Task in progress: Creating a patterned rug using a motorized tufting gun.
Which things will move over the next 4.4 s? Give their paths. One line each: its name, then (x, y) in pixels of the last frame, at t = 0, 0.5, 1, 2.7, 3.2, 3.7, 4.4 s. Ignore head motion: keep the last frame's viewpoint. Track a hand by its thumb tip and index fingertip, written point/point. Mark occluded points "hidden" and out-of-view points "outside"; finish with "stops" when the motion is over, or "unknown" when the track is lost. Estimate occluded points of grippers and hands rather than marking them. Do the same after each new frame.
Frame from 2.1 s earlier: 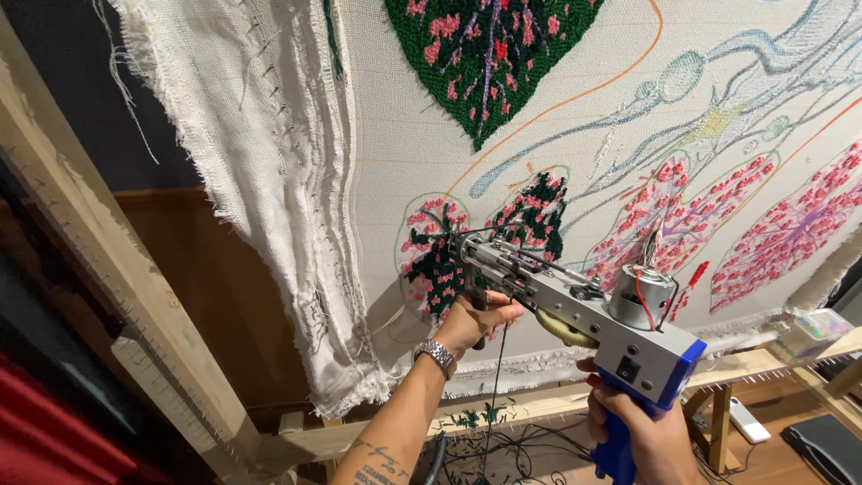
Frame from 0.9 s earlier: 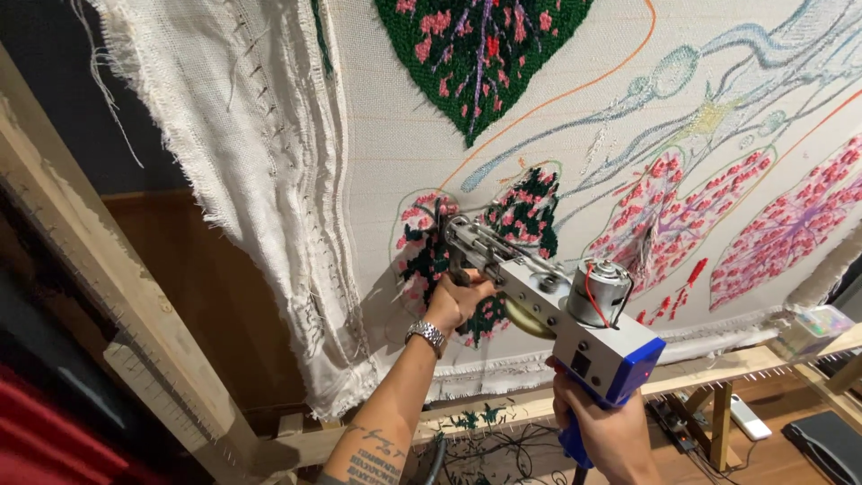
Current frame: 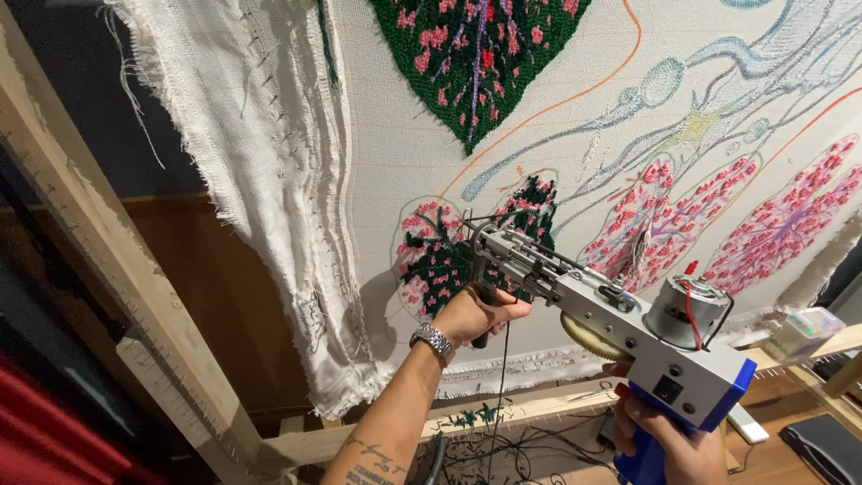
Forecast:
silver and blue tufting gun: (630, 337) (601, 334) (564, 316) (636, 363) (642, 368) (646, 373) (635, 378)
left hand: (528, 309)/(519, 318) (516, 315)/(518, 314) (503, 297)/(499, 295) (538, 322)/(537, 322) (469, 258)/(457, 253) (443, 238)/(437, 235) (452, 245)/(439, 243)
right hand: (636, 407)/(625, 370) (605, 399)/(592, 370) (566, 383)/(562, 366) (629, 435)/(621, 402) unknown

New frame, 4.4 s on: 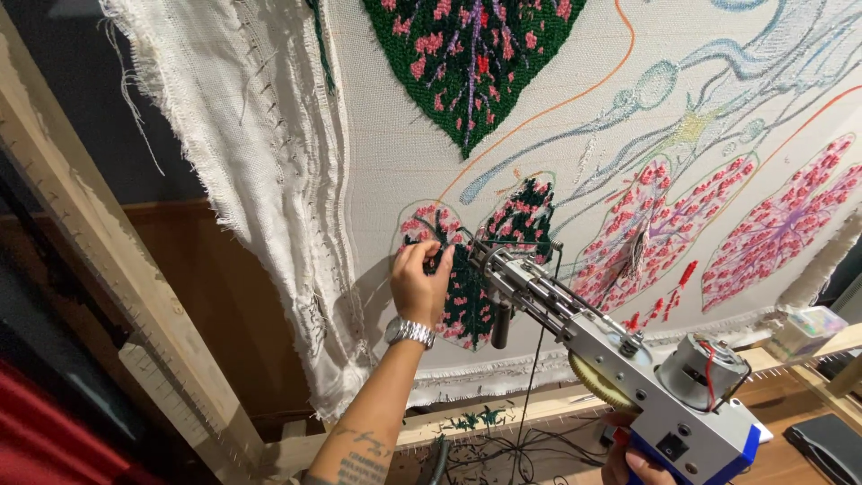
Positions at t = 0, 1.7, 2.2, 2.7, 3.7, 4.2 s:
silver and blue tufting gun: (636, 380) (637, 383) (614, 348) (596, 338) (544, 319) (552, 321)
left hand: (450, 248)/(437, 246) (537, 351)/(535, 338) (526, 320)/(525, 326) (514, 316)/(508, 325) (484, 292)/(482, 293) (489, 291)/(491, 289)

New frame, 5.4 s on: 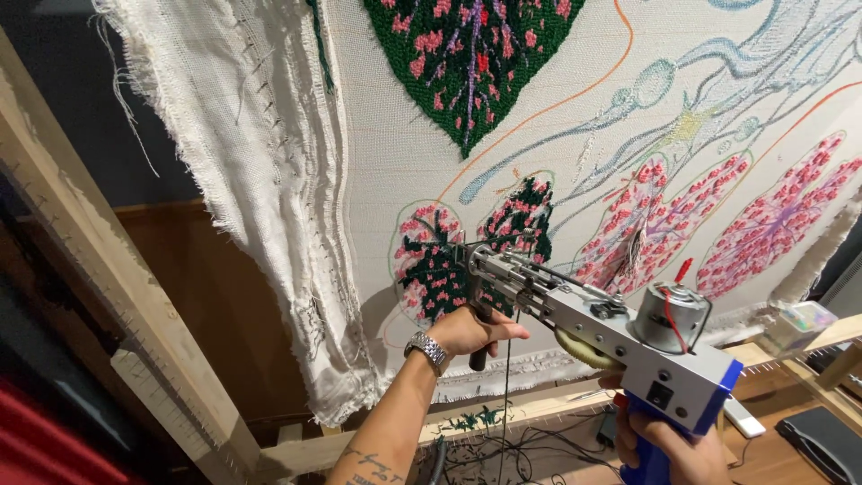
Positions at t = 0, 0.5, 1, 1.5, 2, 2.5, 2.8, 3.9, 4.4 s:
silver and blue tufting gun: (621, 346) (597, 342) (583, 334) (580, 332) (545, 322) (551, 330) (552, 330) (556, 317) (595, 336)
left hand: (521, 331)/(525, 336) (503, 340)/(502, 342) (499, 330)/(498, 334) (508, 326)/(499, 331) (487, 299)/(487, 305) (488, 306)/(486, 309) (486, 302)/(483, 302) (488, 285)/(488, 284) (511, 305)/(507, 308)
right hand: (641, 425)/(629, 382) (615, 410)/(599, 381) (598, 399)/(586, 368) (592, 399)/(583, 370) (548, 386)/(543, 377) (554, 393)/(547, 375) (557, 394)/(554, 372) (560, 379)/(554, 359) (599, 409)/(588, 369)

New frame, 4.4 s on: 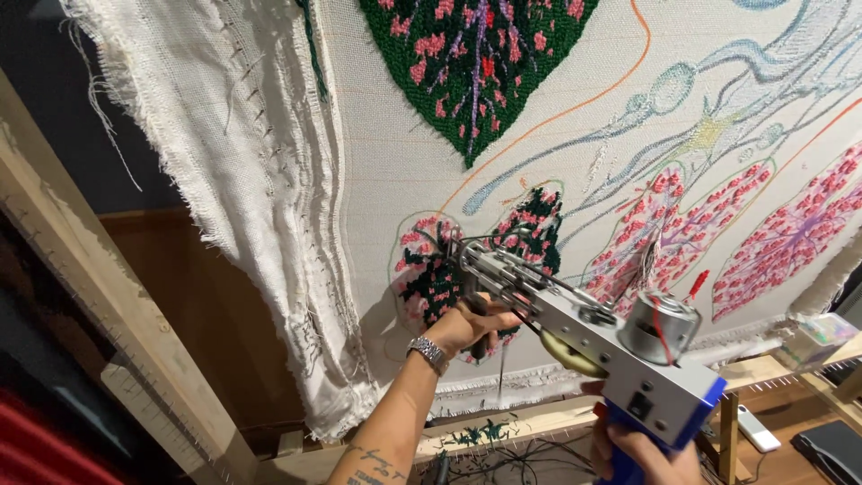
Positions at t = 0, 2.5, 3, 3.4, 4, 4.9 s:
silver and blue tufting gun: (606, 353) (626, 377) (612, 362) (604, 354) (566, 339) (572, 338)
left hand: (516, 318)/(512, 320) (529, 357)/(530, 362) (524, 349)/(522, 354) (522, 340)/(524, 346) (501, 313)/(502, 320) (496, 306)/(496, 307)
right hand: (611, 433)/(598, 387) (642, 462)/(622, 409) (634, 445)/(627, 387) (623, 432)/(614, 380) (573, 410)/(571, 381) (582, 411)/(578, 374)

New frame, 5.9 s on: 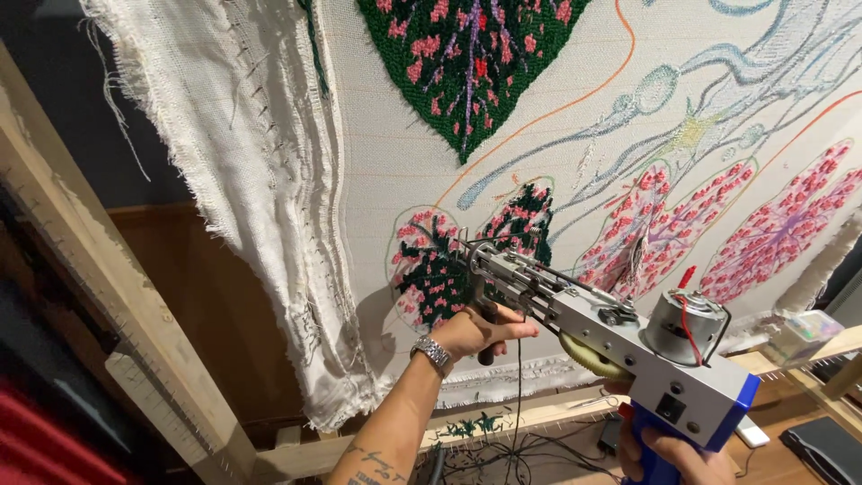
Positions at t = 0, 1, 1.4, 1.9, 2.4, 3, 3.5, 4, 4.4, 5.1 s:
silver and blue tufting gun: (629, 350) (582, 327) (551, 320) (555, 315) (564, 306) (629, 352) (620, 348) (597, 330) (565, 320) (549, 334)
left hand: (533, 328)/(532, 334) (515, 318)/(515, 319) (500, 306)/(497, 310) (497, 296)/(498, 296) (499, 285)/(501, 287) (533, 318)/(534, 322) (531, 340)/(525, 342) (515, 330)/(510, 333) (509, 312)/(509, 314) (489, 307)/(490, 310)
right hand: (650, 441)/(637, 399) (596, 399)/(578, 365) (563, 388)/(554, 371) (564, 382)/(559, 361) (576, 375)/(570, 344) (653, 435)/(642, 392) (649, 435)/(637, 387) (617, 400)/(599, 363) (580, 389)/(573, 361) (550, 395)/(555, 370)

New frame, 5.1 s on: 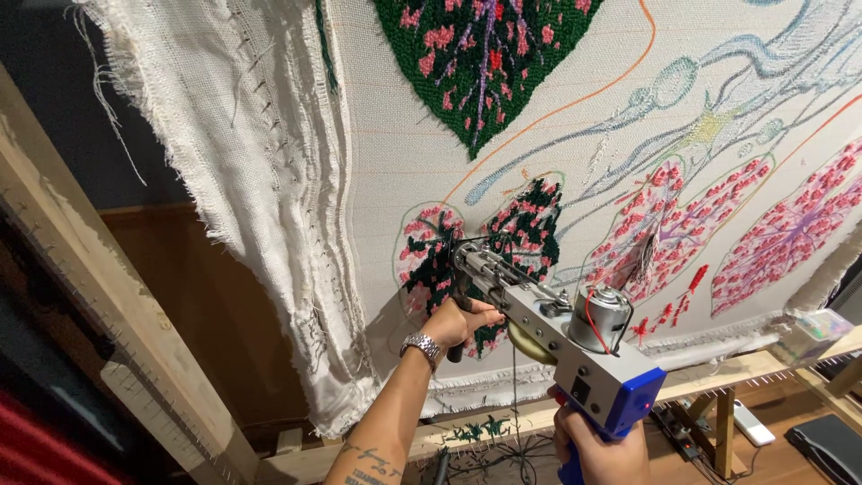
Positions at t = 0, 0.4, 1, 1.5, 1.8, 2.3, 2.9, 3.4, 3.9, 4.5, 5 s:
silver and blue tufting gun: (562, 345) (564, 345) (607, 356) (653, 374) (631, 372) (602, 345) (566, 345) (561, 352) (574, 354) (570, 349) (595, 357)
left hand: (497, 314)/(498, 318) (496, 310)/(497, 314) (524, 323)/(525, 322) (552, 346)/(553, 347) (541, 354)/(539, 354) (532, 333)/(527, 335) (507, 318)/(499, 327) (498, 316)/(488, 328) (503, 319)/(492, 331) (503, 315)/(499, 323) (521, 323)/(520, 324)
right hand: (566, 412)/(570, 385) (568, 415)/(572, 386) (612, 440)/(596, 400) (681, 469)/(668, 414) (658, 462)/(650, 398) (617, 424)/(602, 387) (578, 413)/(581, 376) (573, 424)/(577, 387) (583, 421)/(587, 386) (580, 418)/(587, 379) (605, 436)/(597, 393)

